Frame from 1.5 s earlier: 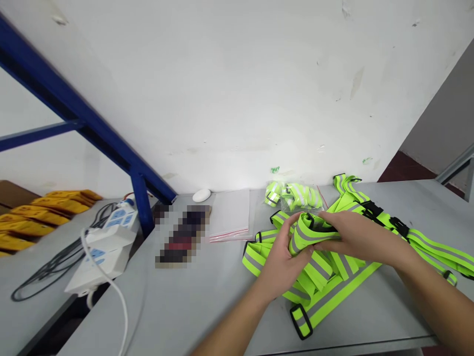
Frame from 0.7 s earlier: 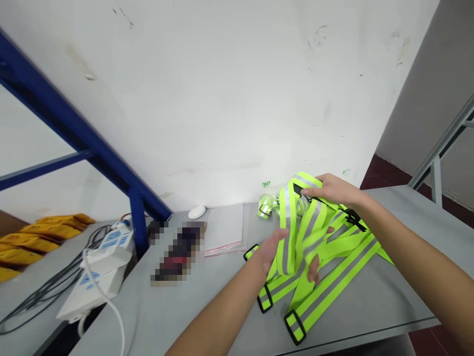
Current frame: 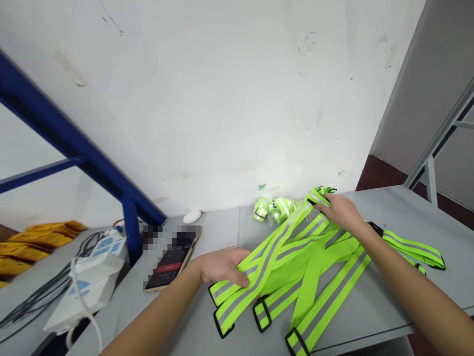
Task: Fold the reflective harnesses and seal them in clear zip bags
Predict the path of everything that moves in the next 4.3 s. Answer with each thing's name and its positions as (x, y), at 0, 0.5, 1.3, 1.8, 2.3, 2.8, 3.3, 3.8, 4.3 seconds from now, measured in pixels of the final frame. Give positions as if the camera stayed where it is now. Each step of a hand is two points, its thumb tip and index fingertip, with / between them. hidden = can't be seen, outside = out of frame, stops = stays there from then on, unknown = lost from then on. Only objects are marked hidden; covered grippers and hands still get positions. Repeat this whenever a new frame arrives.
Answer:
neon green reflective harness: (273, 252) (279, 235) (277, 244) (282, 243) (290, 242) (292, 254) (289, 245) (288, 243) (281, 241)
left hand: (249, 291)/(267, 276) (284, 228)/(280, 201) unknown
right hand: (315, 204)/(322, 197) (309, 218)/(290, 210) (298, 223)/(273, 217) (297, 223)/(298, 195) (292, 230)/(299, 222) (298, 241)/(293, 231) (300, 223)/(299, 215) (311, 218)/(297, 213) (301, 227)/(286, 219)

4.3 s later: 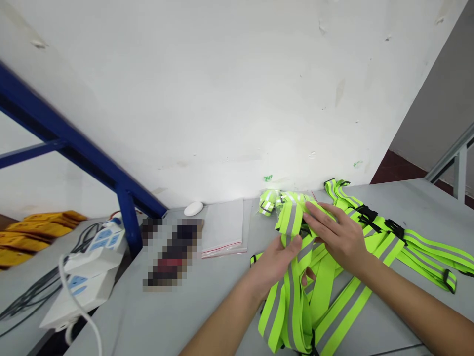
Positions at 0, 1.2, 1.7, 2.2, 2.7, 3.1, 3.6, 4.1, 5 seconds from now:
neon green reflective harness: (294, 242) (292, 248) (292, 243) (302, 237) (299, 235) (292, 231) (296, 230) (294, 225) (313, 234)
left hand: (305, 231)/(306, 227) (310, 254)/(311, 233) (302, 239)/(303, 224) (313, 250)/(313, 234) (303, 248)/(304, 235) (297, 248)/(298, 216) (280, 226)/(291, 214) (290, 232)/(286, 211) (308, 256)/(296, 211)
right hand: (317, 226)/(301, 218) (318, 241)/(300, 234) (314, 241)/(295, 229) (310, 240)/(300, 225) (318, 236)/(304, 223) (322, 235)/(300, 229) (316, 236)/(299, 234) (320, 228)/(320, 194) (308, 249)/(302, 228)

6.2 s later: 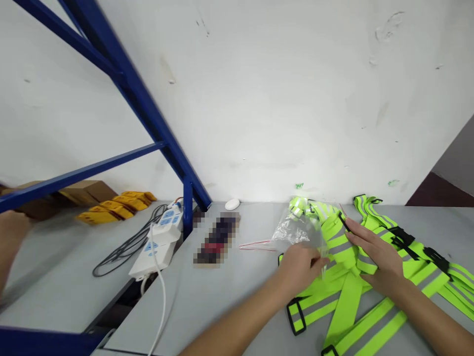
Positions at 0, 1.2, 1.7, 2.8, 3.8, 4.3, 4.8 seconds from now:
neon green reflective harness: (344, 245) (329, 270) (320, 289) (324, 291) (329, 261) (331, 253) (330, 253)
clear zip bag with red seal: (295, 229) (304, 222) (304, 224) (306, 224) (303, 223) (295, 219) (304, 224)
left hand: (326, 257)/(316, 271) (309, 259)/(308, 255) (308, 246)/(309, 251) (308, 249)/(315, 249) (307, 241)/(310, 239) (310, 244)/(313, 247) (313, 261)/(316, 260)
right hand: (354, 254)/(343, 235) (346, 279)/(320, 261) (347, 303)/(310, 288) (348, 300)/(315, 288) (352, 265)/(324, 256) (349, 260)/(326, 247) (345, 261)/(328, 249)

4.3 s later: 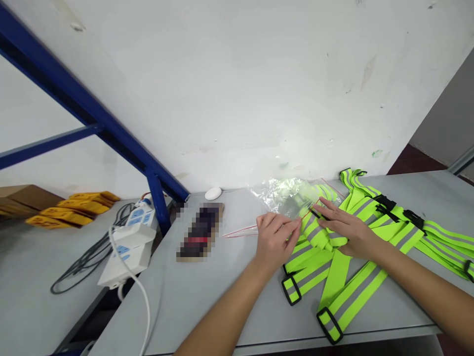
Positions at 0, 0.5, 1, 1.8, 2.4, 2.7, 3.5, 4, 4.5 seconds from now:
neon green reflective harness: (320, 229) (318, 229) (322, 228) (322, 241) (319, 227) (318, 224) (320, 234) (316, 225) (310, 224)
clear zip bag with red seal: (281, 201) (290, 204) (291, 207) (292, 205) (289, 207) (286, 206) (289, 208) (297, 203) (295, 207)
left hand: (299, 224)/(302, 227) (302, 241)/(305, 239) (300, 229)/(306, 220) (294, 224)/(296, 229) (301, 231)/(301, 244) (306, 229)/(314, 223) (297, 223)/(306, 219) (296, 229)/(301, 233) (284, 210)/(308, 210)
right hand: (337, 233)/(315, 225) (333, 235)/(316, 226) (337, 237)/(324, 222) (339, 244)/(318, 234) (330, 233)/(316, 221) (327, 236)/(317, 223) (329, 247)/(320, 228) (326, 237)/(318, 223) (330, 235)/(312, 234)

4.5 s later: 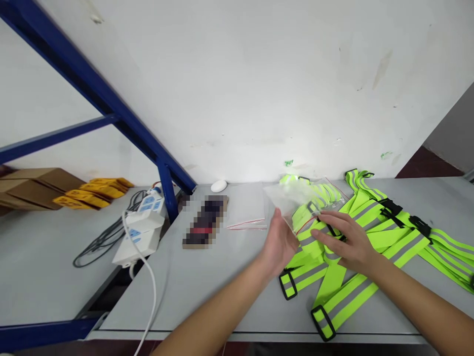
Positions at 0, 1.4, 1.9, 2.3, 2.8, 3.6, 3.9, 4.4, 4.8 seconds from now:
neon green reflective harness: (310, 223) (299, 218) (303, 217) (303, 218) (302, 223) (299, 217) (296, 219) (300, 223) (295, 211)
clear zip bag with red seal: (296, 206) (297, 215) (301, 217) (303, 220) (302, 224) (301, 219) (297, 221) (304, 226) (301, 211)
left hand: (285, 208)/(309, 209) (308, 234)/(323, 231) (316, 249)/(327, 248) (308, 289)/(327, 317) (320, 249)/(322, 226) (307, 242)/(314, 224) (296, 235)/(310, 225) (310, 233)/(308, 214) (311, 223)/(300, 191)
right hand: (329, 236)/(311, 234) (321, 240)/(311, 241) (322, 236)/(321, 246) (325, 228)/(326, 242) (326, 242)/(331, 243) (320, 234)/(322, 235) (320, 237)/(321, 247) (330, 216)/(328, 219) (305, 187)/(308, 191)

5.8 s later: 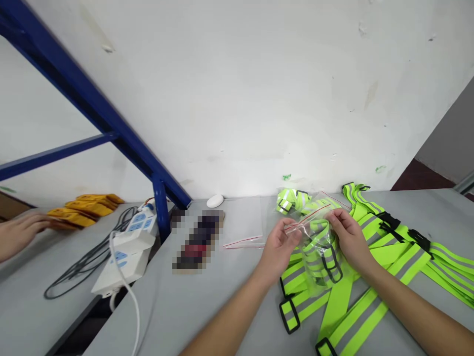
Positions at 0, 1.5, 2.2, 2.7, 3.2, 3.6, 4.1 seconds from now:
neon green reflective harness: (321, 255) (318, 265) (318, 262) (319, 268) (320, 271) stops
clear zip bag with red seal: (318, 247) (317, 260) (317, 258) (317, 263) (318, 265) stops
left hand: (298, 227)/(296, 229) (312, 243)/(313, 236) (294, 238)/(294, 239) (314, 247)/(312, 236) (321, 248)/(322, 242) (324, 255)/(315, 243) (312, 248)/(312, 244)
right hand: (329, 216)/(328, 224) (333, 233)/(333, 233) (336, 230)/(335, 229) (331, 237)/(334, 241) (324, 245)/(323, 239) (324, 246)/(325, 247) (325, 244)/(321, 240)

